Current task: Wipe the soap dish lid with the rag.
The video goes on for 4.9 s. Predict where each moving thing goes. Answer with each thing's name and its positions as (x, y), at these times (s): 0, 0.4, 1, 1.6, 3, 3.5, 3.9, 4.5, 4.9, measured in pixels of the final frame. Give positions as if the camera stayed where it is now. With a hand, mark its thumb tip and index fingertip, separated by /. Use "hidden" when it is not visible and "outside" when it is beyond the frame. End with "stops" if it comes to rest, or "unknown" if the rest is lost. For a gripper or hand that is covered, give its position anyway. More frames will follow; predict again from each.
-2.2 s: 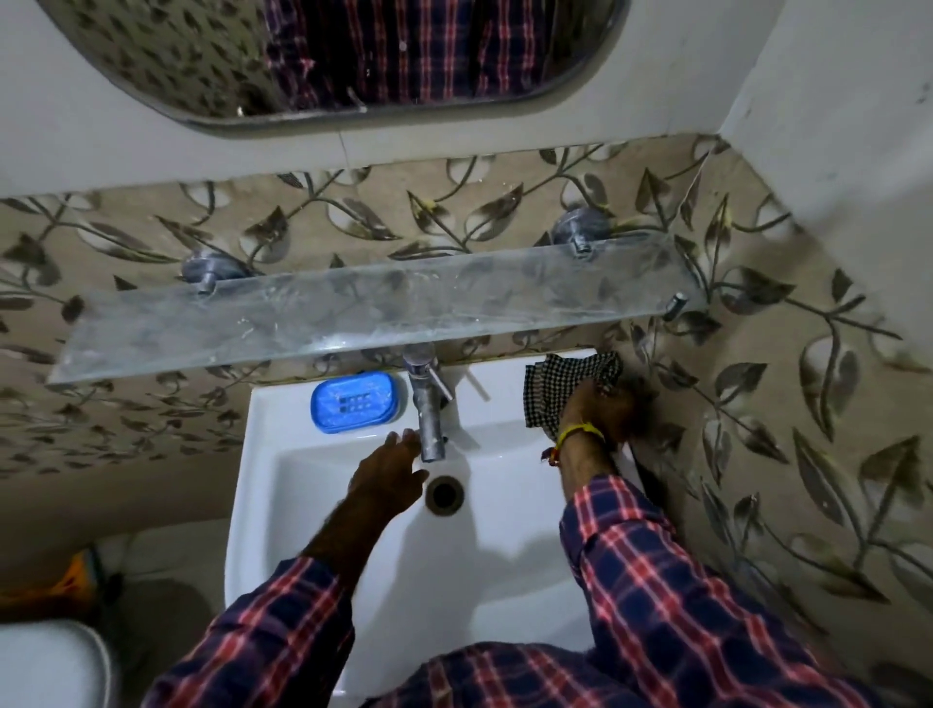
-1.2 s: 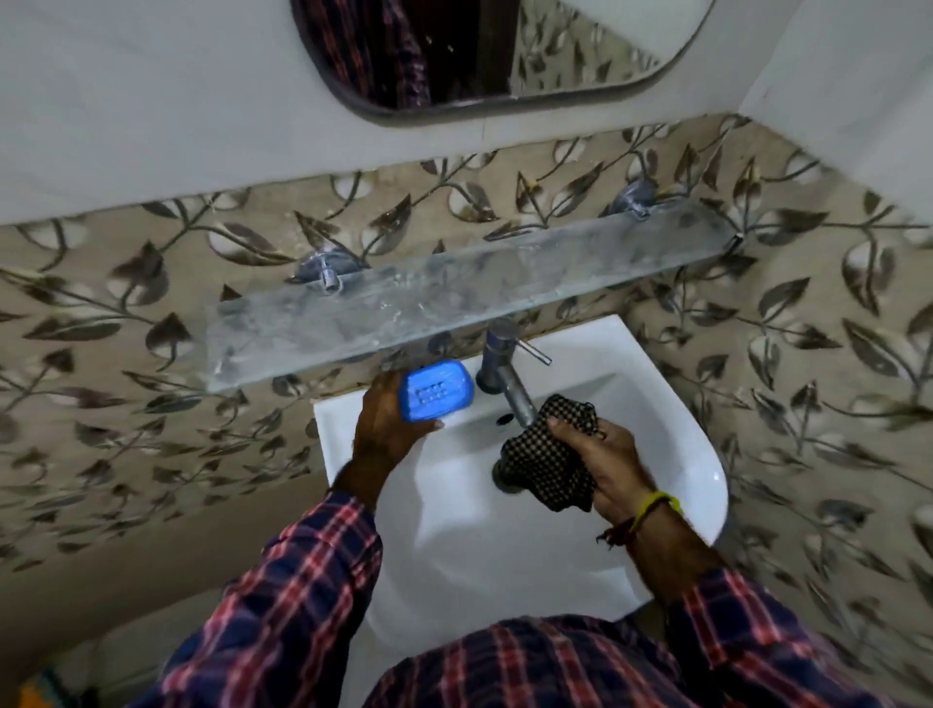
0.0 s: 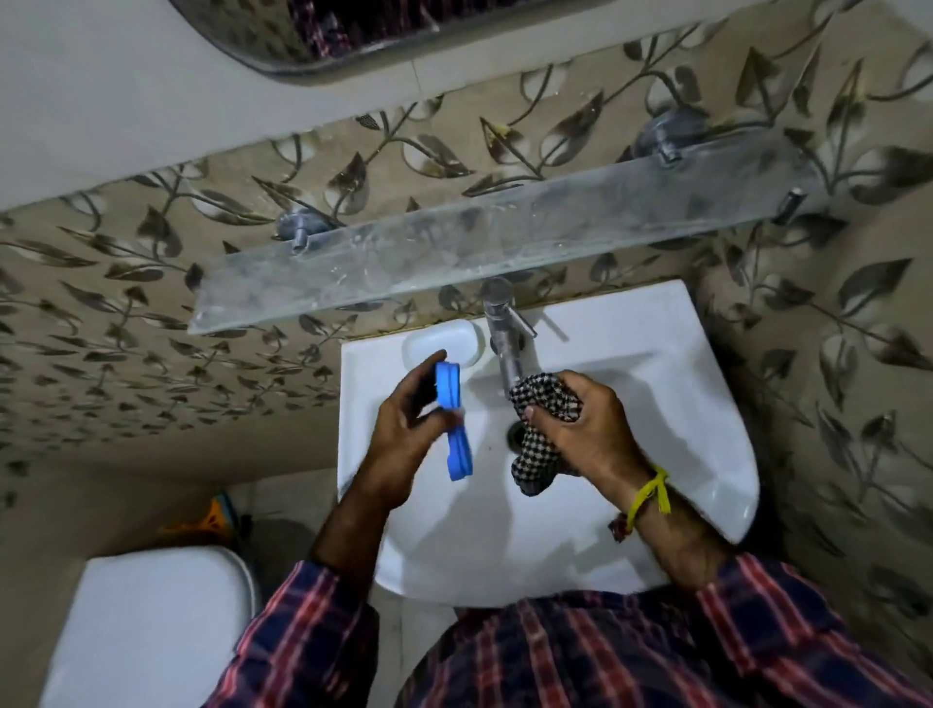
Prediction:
blue perforated soap dish lid: (453, 420) (449, 433) (409, 457) (407, 400) (451, 380) (431, 359) (424, 363) (437, 380) (424, 394)
black and white checkered rag: (541, 429) (524, 424) (423, 486) (432, 431) (488, 474) (465, 465) (454, 474) (473, 458) (472, 462)
left hand: (462, 414)/(445, 359) (426, 397)/(455, 370) (398, 431)/(440, 411) (395, 372)/(425, 339) (432, 340)/(453, 307) (403, 313)/(429, 276) (396, 315)/(425, 279) (399, 341)/(426, 313) (433, 405)/(426, 336)
right hand: (528, 409)/(532, 395) (499, 400)/(511, 387) (415, 428)/(414, 424) (409, 393)/(402, 384) (450, 441)/(443, 439) (428, 431)/(428, 431) (411, 453)/(414, 430) (430, 423)/(440, 415) (423, 426)/(426, 403)

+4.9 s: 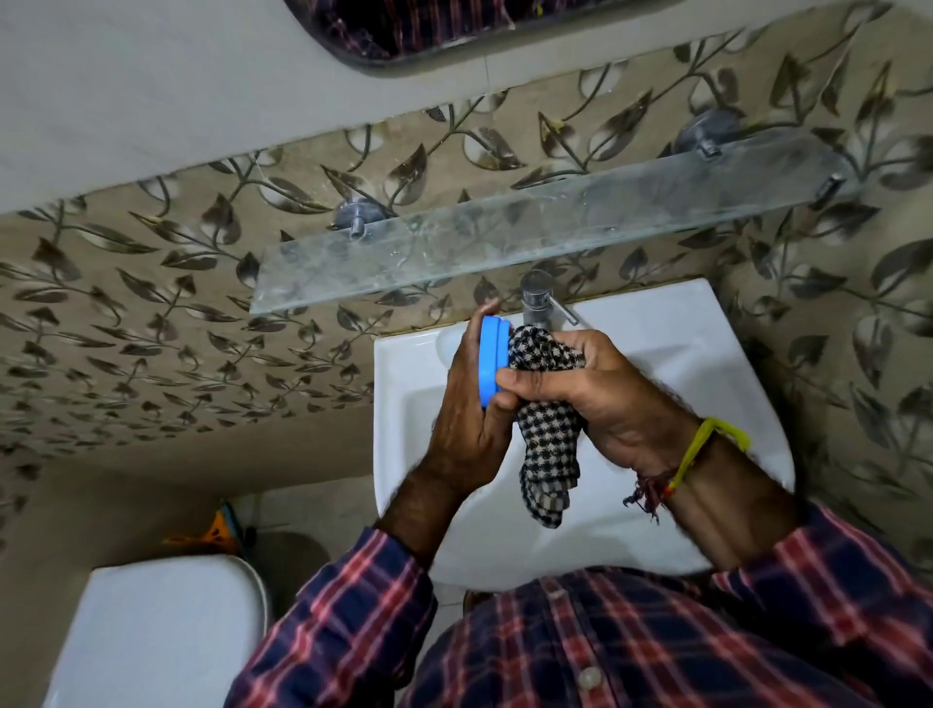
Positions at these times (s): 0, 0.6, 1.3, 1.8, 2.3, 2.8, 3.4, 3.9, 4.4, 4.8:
blue perforated soap dish lid: (493, 362) (497, 373) (492, 371) (494, 381) (488, 391) (482, 386) (489, 433) (488, 438) (499, 437) (498, 447)
black and white checkered rag: (547, 420) (542, 433) (543, 472) (547, 456) (541, 452) (515, 463) (580, 428) (582, 431) (525, 441) (512, 452)
left hand: (511, 366)/(486, 313) (444, 327)/(531, 344) (444, 304)/(526, 349) (438, 341)/(456, 307) (486, 398)/(490, 343) (426, 347)/(505, 346) (455, 373)/(504, 397) (441, 391)/(505, 403) (453, 381)/(524, 381) (448, 387)/(520, 390)
right hand: (504, 384)/(496, 369) (507, 406)/(506, 398) (504, 442)/(496, 436) (496, 427)/(504, 416) (494, 406)/(494, 386) (483, 445)/(479, 428) (574, 399)/(561, 383) (555, 409)/(554, 387) (501, 410)/(512, 402) (504, 450)/(473, 409)

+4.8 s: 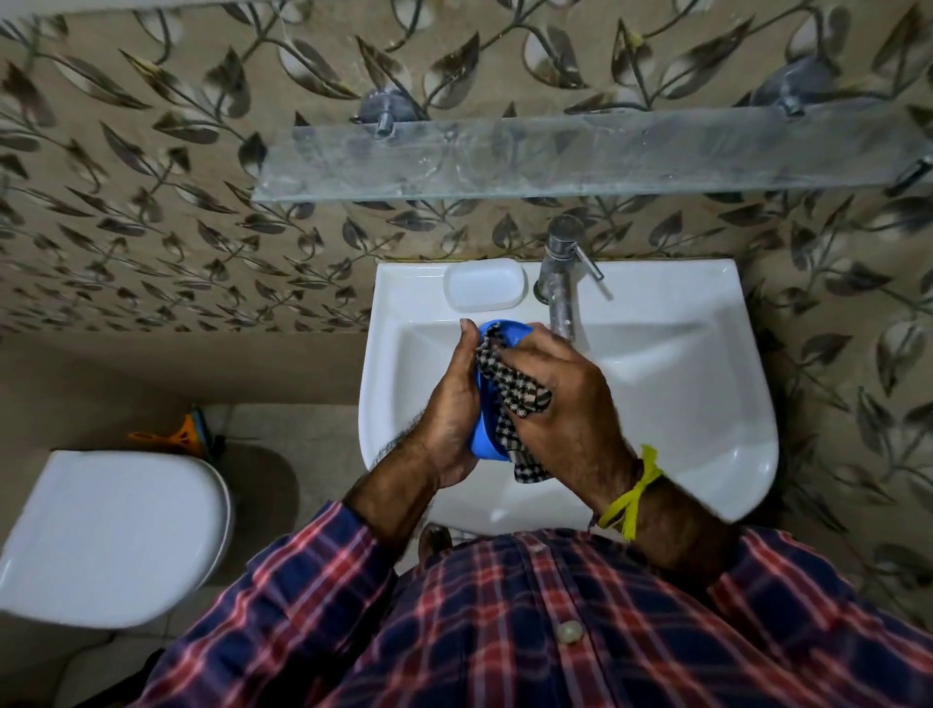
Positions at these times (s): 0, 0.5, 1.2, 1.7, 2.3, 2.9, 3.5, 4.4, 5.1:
blue perforated soap dish lid: (501, 390) (514, 378) (514, 364) (497, 349) (495, 348) (492, 348) (504, 354) (505, 346) (511, 343)
black and white checkered rag: (518, 397) (529, 400) (537, 390) (532, 433) (528, 425) (530, 396) (552, 371) (531, 360) (536, 335)
left hand: (460, 319)/(535, 335) (467, 313)/(539, 323) (474, 301)/(546, 311) (455, 286)/(535, 299) (447, 279)/(528, 294) (442, 286)/(527, 295) (453, 294)/(535, 294) (453, 286)/(534, 281) (470, 283)/(546, 283)
right hand: (509, 394)/(485, 346) (532, 404)/(500, 344) (538, 385)/(506, 344) (536, 431)/(490, 401) (535, 429)/(499, 406) (529, 384)/(508, 356) (538, 351)/(538, 322) (540, 358)/(519, 319) (543, 336)/(533, 288)

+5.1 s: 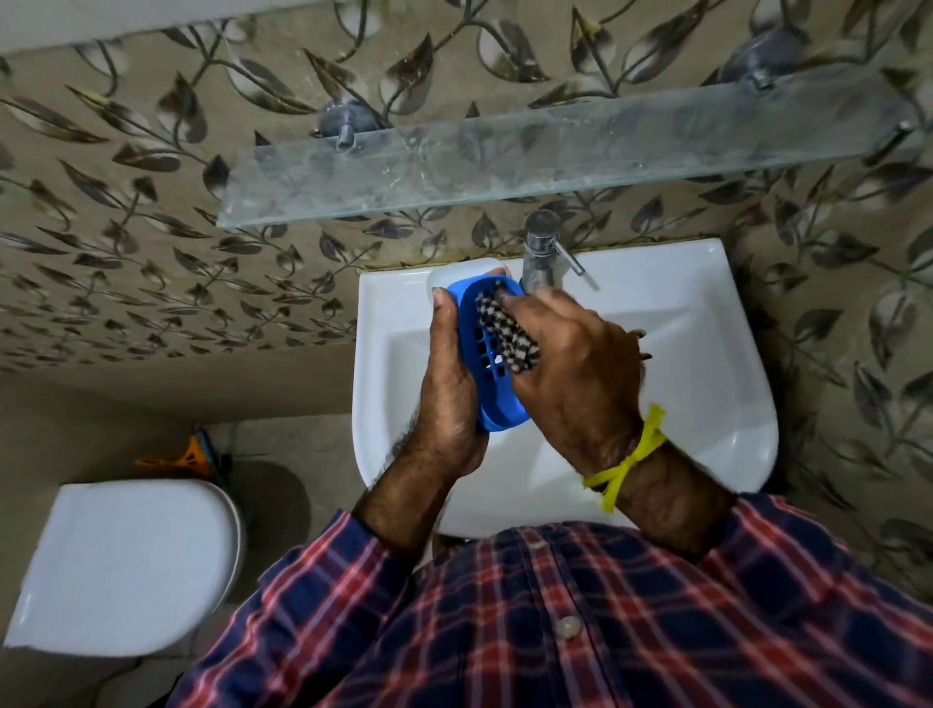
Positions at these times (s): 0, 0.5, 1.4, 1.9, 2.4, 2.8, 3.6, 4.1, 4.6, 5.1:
blue perforated soap dish lid: (490, 352) (489, 348) (479, 341) (477, 345) (503, 348) (462, 323) (459, 362) (477, 338) (496, 354) (440, 386)
black and white checkered rag: (515, 342) (523, 345) (553, 377) (528, 394) (559, 457) (590, 430) (531, 399) (511, 433) (563, 333) (495, 430)
left hand: (441, 295)/(520, 287) (440, 293)/(518, 286) (426, 285)/(510, 295) (442, 282)/(495, 288) (487, 304)/(514, 287) (469, 272)/(469, 256) (455, 324)/(454, 303) (474, 326)/(475, 291) (479, 363)/(492, 320) (448, 394)/(458, 368)
right hand: (522, 341)/(508, 293) (522, 343)/(512, 315) (527, 357)/(520, 343) (527, 386)/(495, 368) (495, 427)/(483, 407) (544, 398)/(544, 387) (532, 391)/(496, 375) (501, 428)/(474, 415) (566, 312)/(542, 282) (500, 386)/(459, 356)

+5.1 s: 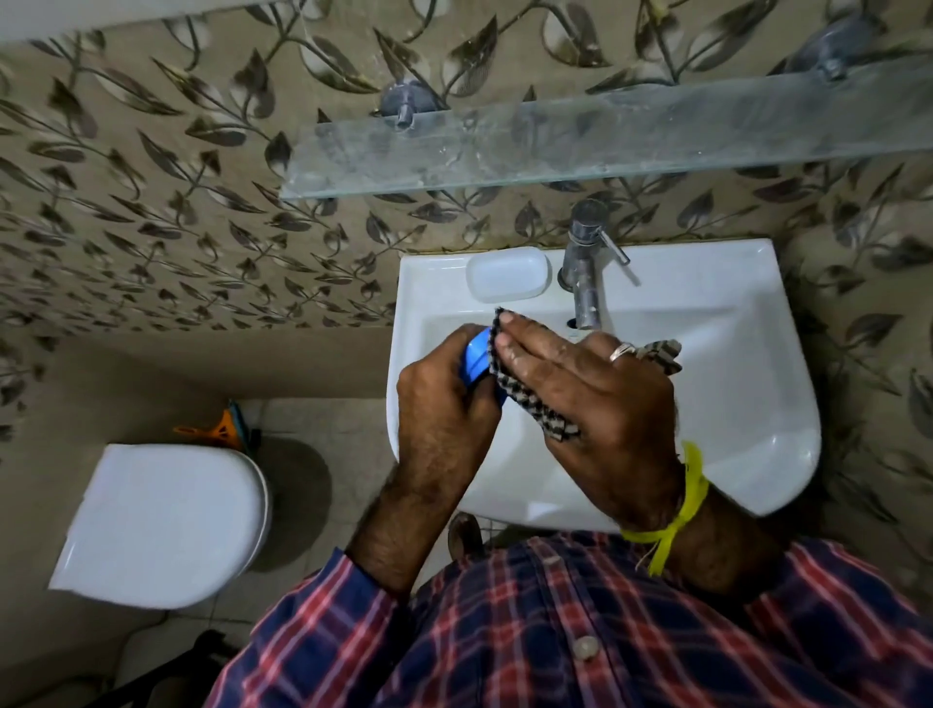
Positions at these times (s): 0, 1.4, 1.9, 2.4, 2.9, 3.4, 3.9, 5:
blue perforated soap dish lid: (485, 359) (465, 340) (472, 348) (500, 351) (501, 337) (501, 350) (490, 341) (463, 292)
black and white checkered rag: (539, 403) (554, 368) (527, 374) (562, 359) (571, 347) (565, 331) (546, 345) (559, 361)
left hand: (492, 367)/(504, 343) (468, 300)/(449, 288) (482, 353)/(489, 341) (513, 342)/(488, 345) (511, 329)/(485, 333) (499, 346)/(477, 354) (498, 316)/(486, 326) (456, 259)/(456, 255)
right hand: (547, 361)/(509, 328) (529, 353)/(526, 287) (531, 342)/(501, 311) (565, 349)/(535, 297) (571, 342)/(544, 286) (575, 327)/(541, 274) (551, 346)/(515, 276) (536, 339)/(537, 268)

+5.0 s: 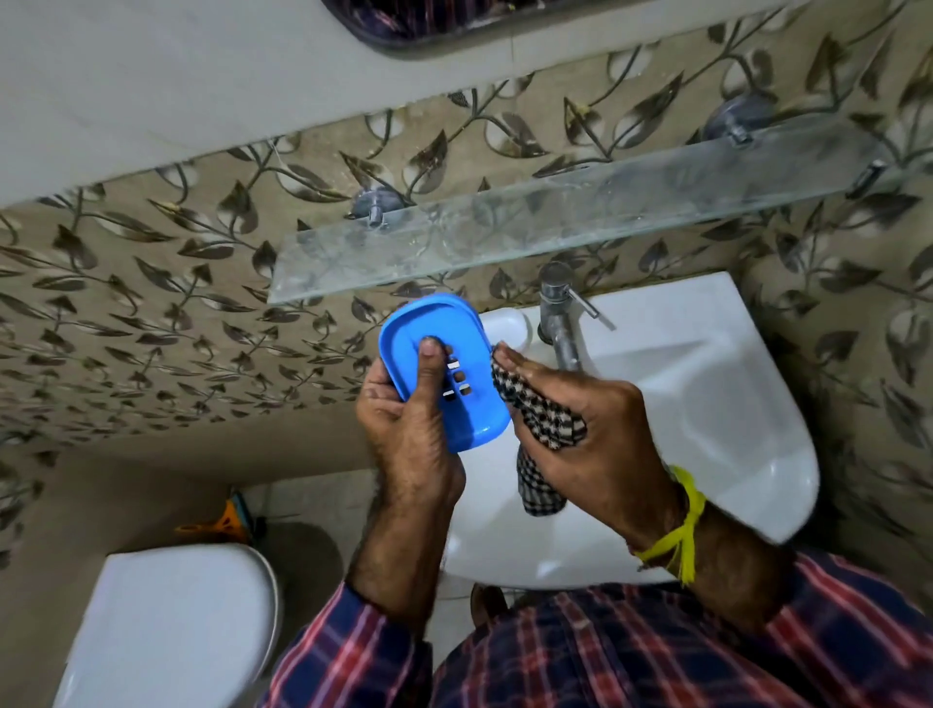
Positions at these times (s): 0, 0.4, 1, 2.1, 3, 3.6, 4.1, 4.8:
blue perforated soap dish lid: (445, 372) (446, 364) (478, 375) (499, 428) (485, 401) (468, 394) (470, 394) (488, 403)
black and white checkered rag: (542, 426) (535, 430) (557, 420) (507, 432) (520, 462) (526, 457) (519, 443) (517, 419)
left hand: (434, 344)/(434, 339) (426, 339)/(429, 334) (432, 330)/(459, 335) (450, 378)/(507, 367) (419, 358)/(520, 367) (412, 345)/(505, 360) (413, 348)/(512, 360) (439, 351)/(519, 361)
right hand: (518, 408)/(509, 344) (514, 400)/(520, 350) (532, 409)/(529, 358) (511, 431)/(475, 402) (528, 466)/(487, 433) (536, 465)/(495, 434) (529, 440)/(495, 417) (527, 421)/(493, 390)

